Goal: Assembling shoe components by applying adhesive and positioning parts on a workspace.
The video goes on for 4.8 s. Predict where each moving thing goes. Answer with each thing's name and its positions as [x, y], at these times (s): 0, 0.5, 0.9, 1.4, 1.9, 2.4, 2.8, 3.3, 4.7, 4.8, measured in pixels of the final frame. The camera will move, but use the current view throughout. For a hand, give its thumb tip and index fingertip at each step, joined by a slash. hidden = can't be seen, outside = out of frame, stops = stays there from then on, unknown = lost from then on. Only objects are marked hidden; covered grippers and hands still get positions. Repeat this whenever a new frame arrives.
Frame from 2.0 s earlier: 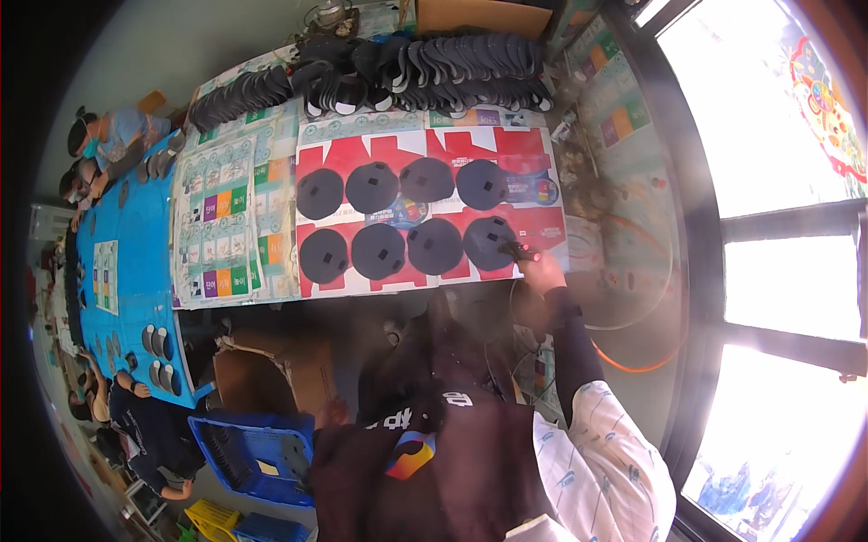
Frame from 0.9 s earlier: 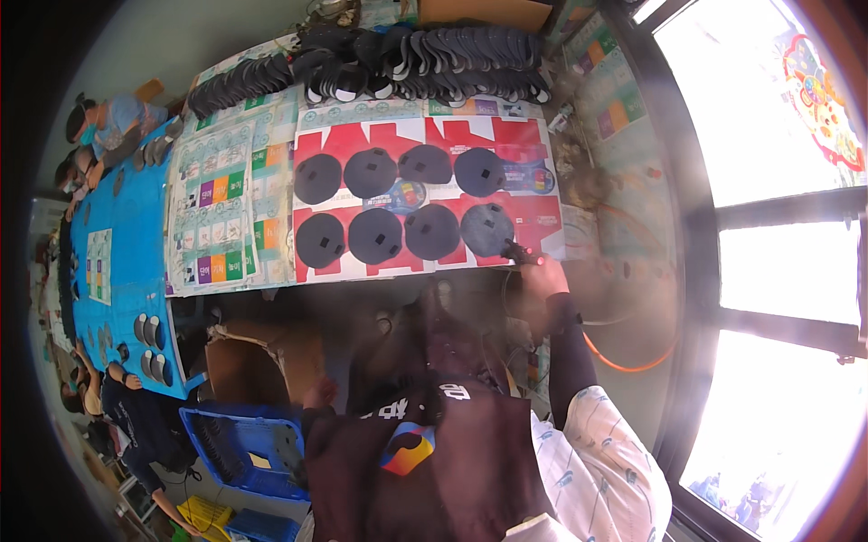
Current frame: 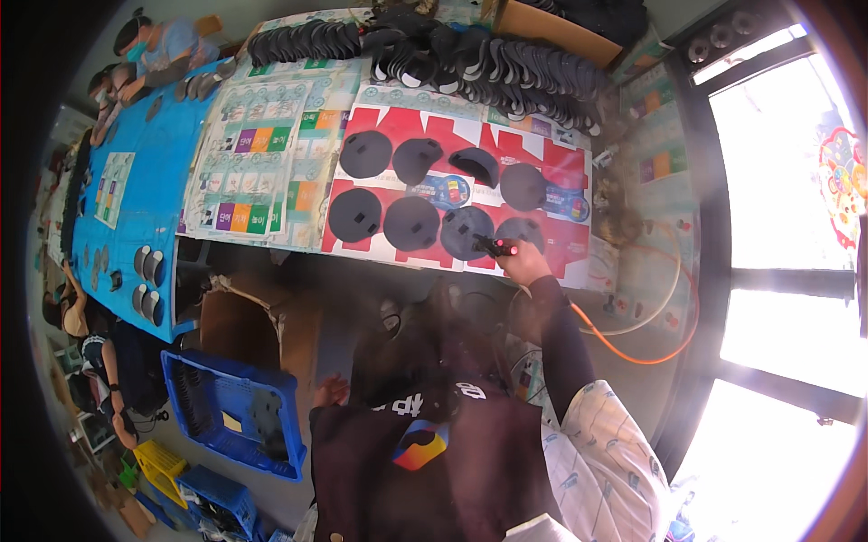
adhesive spray gun: [498, 248] [522, 249] [509, 249] [453, 230] [463, 230] [444, 244] [391, 203] [375, 204] [390, 137] [384, 152]
left hand: [331, 370]/[339, 369] [318, 359]/[326, 356] [313, 357]/[319, 357] [302, 349]/[305, 344] [306, 357]/[309, 351] [305, 361]/[308, 356] [311, 371]/[314, 365] [329, 393]/[333, 389] [329, 391]/[336, 387] [331, 397]/[339, 393]
right hand: [502, 248]/[501, 241] [518, 260]/[518, 265] [507, 258]/[514, 255] [448, 238]/[449, 227] [461, 234]/[466, 226] [449, 251]/[449, 247] [390, 213]/[396, 208] [376, 210]/[376, 199] [393, 142]/[397, 143] [385, 158]/[388, 160]

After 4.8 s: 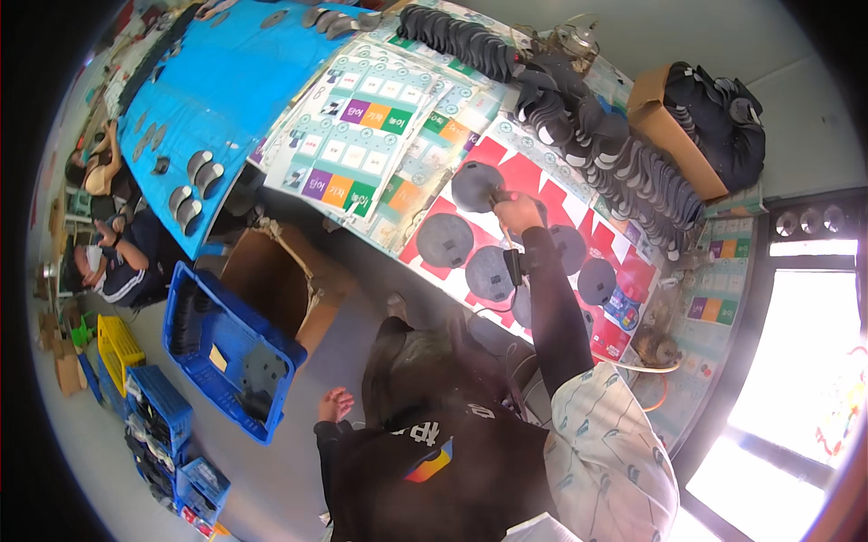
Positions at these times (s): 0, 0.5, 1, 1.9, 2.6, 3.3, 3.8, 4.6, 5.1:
adhesive spray gun: [502, 198] [505, 195] [505, 200] [564, 229] [554, 254] [589, 268] [606, 284] [613, 304] [619, 316]
left hand: [336, 387]/[344, 385] [323, 304]/[328, 304] [318, 270]/[323, 268] [318, 272]/[322, 269] [329, 281]/[333, 278] [333, 277]/[337, 276] [335, 282]/[339, 281] [339, 285]/[341, 284] [345, 285]/[348, 283]
right hand: [501, 205]/[501, 206] [508, 200]/[510, 206] [500, 211]/[500, 211] [556, 237]/[558, 233] [550, 266]/[551, 268] [590, 273]/[590, 272] [597, 281]/[597, 282] [608, 307]/[608, 306] [618, 315]/[615, 317]

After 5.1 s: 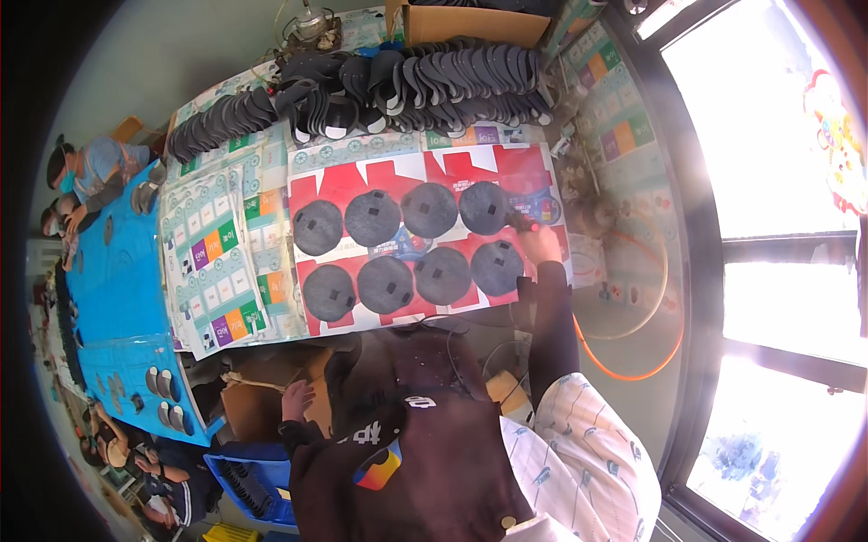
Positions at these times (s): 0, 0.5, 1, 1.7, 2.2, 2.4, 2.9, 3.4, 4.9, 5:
adhesive spray gun: [522, 224] [514, 230] [569, 251] [557, 265] stops
round dark fabric piece: [385, 285] [385, 285] [385, 285] [385, 285] [395, 282] stops
printed sheet with colorful train labels: [212, 260] [212, 260] [212, 260] [217, 261] [241, 261] [243, 262] [235, 256] stops
left hand: [302, 381]/[305, 376] [307, 377]/[311, 374] [296, 370]/[299, 365] [228, 334]/[236, 334] [236, 341]/[236, 339] [250, 340]/[249, 340] [357, 303]/[365, 289] [360, 299]/[362, 294] [361, 307]/[359, 291] [361, 306]/[360, 291]
right hand: [523, 222]/[526, 223] [517, 239]/[518, 242] [553, 249]/[564, 232] [412, 292]/[406, 281] [416, 289]/[414, 284] [430, 281]/[431, 277] [431, 283]/[434, 277] [434, 281]/[432, 280] [425, 262]/[425, 261] [425, 262]/[425, 261]

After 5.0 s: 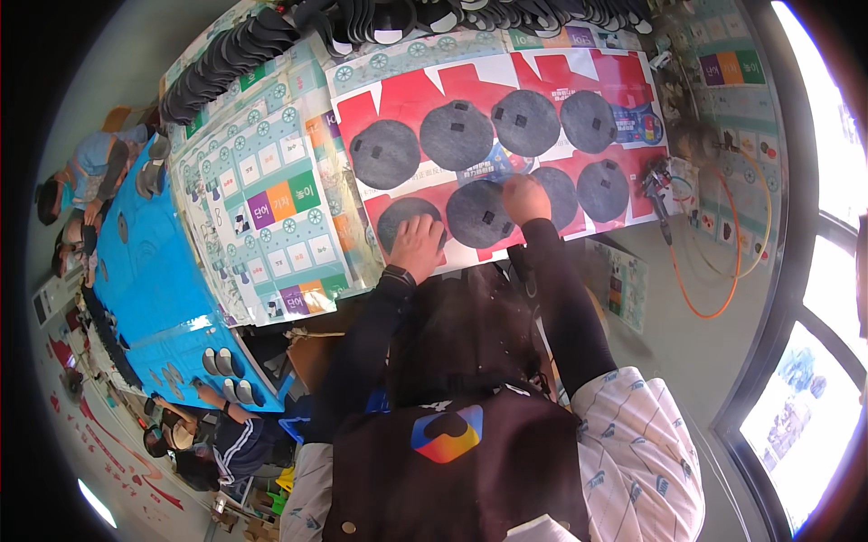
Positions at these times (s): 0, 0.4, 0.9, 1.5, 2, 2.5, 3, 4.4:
round dark fabric piece: [410, 228] [409, 227] [410, 227] [412, 232] [413, 230] [412, 228] [413, 232] [291, 256]
round dark fabric piece: [480, 214] [479, 213] [479, 214] [478, 214] [478, 215] [478, 213] [478, 215] [453, 203]
left hand: [441, 245]/[438, 228] [443, 247]/[445, 233] [435, 235]/[426, 222] [417, 218]/[421, 196] [415, 194]/[414, 194] [406, 200]/[406, 176] [411, 217]/[416, 197] [278, 276]/[272, 268]
right hand: [509, 184]/[509, 182] [511, 182]/[511, 182] [504, 179]/[507, 179] [495, 195]/[502, 185] [498, 192]/[502, 186] [498, 191]/[502, 185] [497, 194]/[500, 188] [466, 216]/[468, 209]

